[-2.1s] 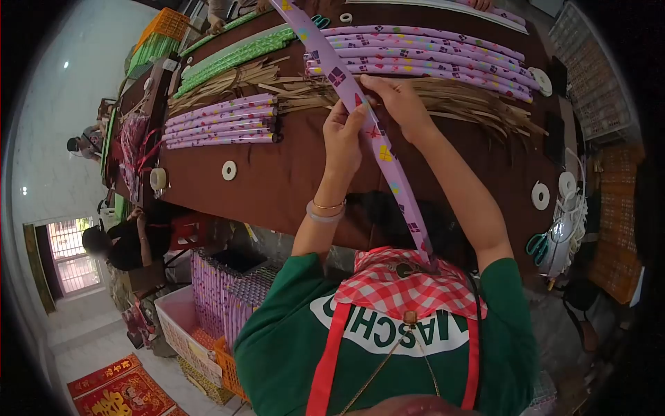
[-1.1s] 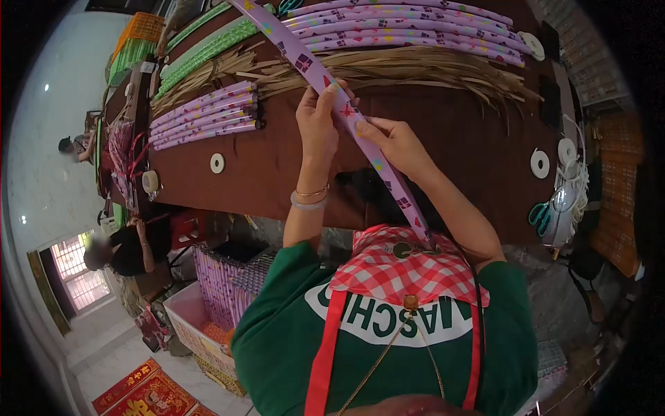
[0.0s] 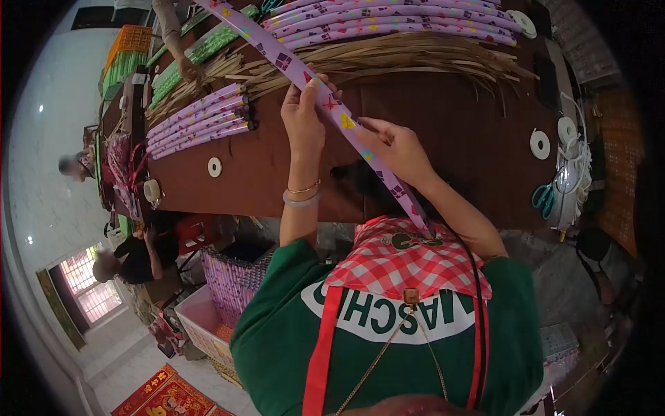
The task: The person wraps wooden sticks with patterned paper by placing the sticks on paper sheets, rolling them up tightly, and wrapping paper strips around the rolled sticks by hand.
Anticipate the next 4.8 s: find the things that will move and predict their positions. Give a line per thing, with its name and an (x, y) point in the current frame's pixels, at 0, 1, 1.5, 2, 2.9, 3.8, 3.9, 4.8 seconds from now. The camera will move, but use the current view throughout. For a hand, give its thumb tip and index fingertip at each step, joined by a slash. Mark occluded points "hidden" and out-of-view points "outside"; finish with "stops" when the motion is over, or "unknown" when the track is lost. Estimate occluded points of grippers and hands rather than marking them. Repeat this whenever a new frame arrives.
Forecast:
purple patterned paper-wrapped stick: (323, 96) (310, 102) (308, 104) (310, 104) (308, 102) (304, 109) (303, 109) (295, 118)
left hand: (312, 80)/(313, 70) (300, 89)/(305, 84) (297, 92)/(299, 84) (299, 91)/(299, 81) (296, 89)/(299, 82) (291, 97)/(293, 92) (291, 97)/(292, 93) (283, 106)/(283, 98)
right hand: (365, 130)/(364, 122) (372, 178)/(377, 151) (385, 167)/(377, 151) (361, 163)/(361, 153) (368, 161)/(360, 155) (389, 189)/(380, 175) (392, 185)/(380, 180) (389, 206)/(387, 188)

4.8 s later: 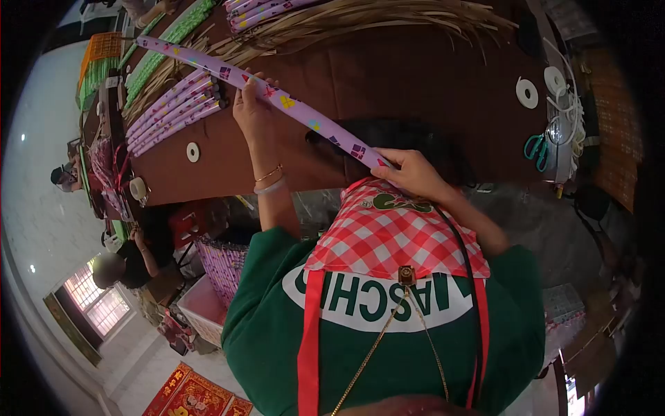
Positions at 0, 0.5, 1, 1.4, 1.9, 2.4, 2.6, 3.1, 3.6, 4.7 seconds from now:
purple patterned paper-wrapped stick: (263, 89) (259, 97) (250, 104) (247, 116) (244, 131) (238, 141) (239, 144) (236, 155) (232, 172) (219, 162)
left hand: (250, 80)/(250, 72) (243, 89)/(242, 77) (236, 98)/(236, 87) (233, 113)/(232, 103) (231, 128)/(230, 118) (225, 137)/(223, 128) (227, 141)/(226, 132) (222, 151)/(223, 143) (221, 168)/(222, 159) (211, 161)/(209, 149)
right hand: (374, 172)/(372, 153) (381, 157)/(370, 153) (381, 166)/(375, 163) (393, 166)/(380, 167) (391, 182)/(378, 173) (389, 187)/(378, 176) (392, 185)/(381, 178) (385, 187)/(379, 181) (384, 197)/(376, 190) (392, 183)/(380, 155)

